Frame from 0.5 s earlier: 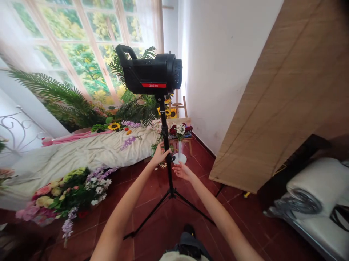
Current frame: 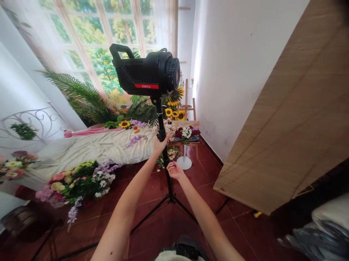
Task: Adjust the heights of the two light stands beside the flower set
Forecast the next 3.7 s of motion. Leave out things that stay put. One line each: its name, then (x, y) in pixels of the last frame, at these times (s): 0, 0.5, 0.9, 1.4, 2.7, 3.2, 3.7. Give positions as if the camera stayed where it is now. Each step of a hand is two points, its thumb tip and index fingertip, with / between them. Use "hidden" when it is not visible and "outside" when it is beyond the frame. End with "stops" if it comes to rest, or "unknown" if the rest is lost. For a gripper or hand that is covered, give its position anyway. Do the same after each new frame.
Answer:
black LED studio light with red label on tripod stand: (161, 128) (159, 127) (159, 128) (161, 135) (163, 143) stops
left hand: (169, 135)/(167, 137) (168, 134)/(167, 137) (168, 135)/(167, 138) (169, 143)/(168, 146) (169, 149)/(168, 151) stops

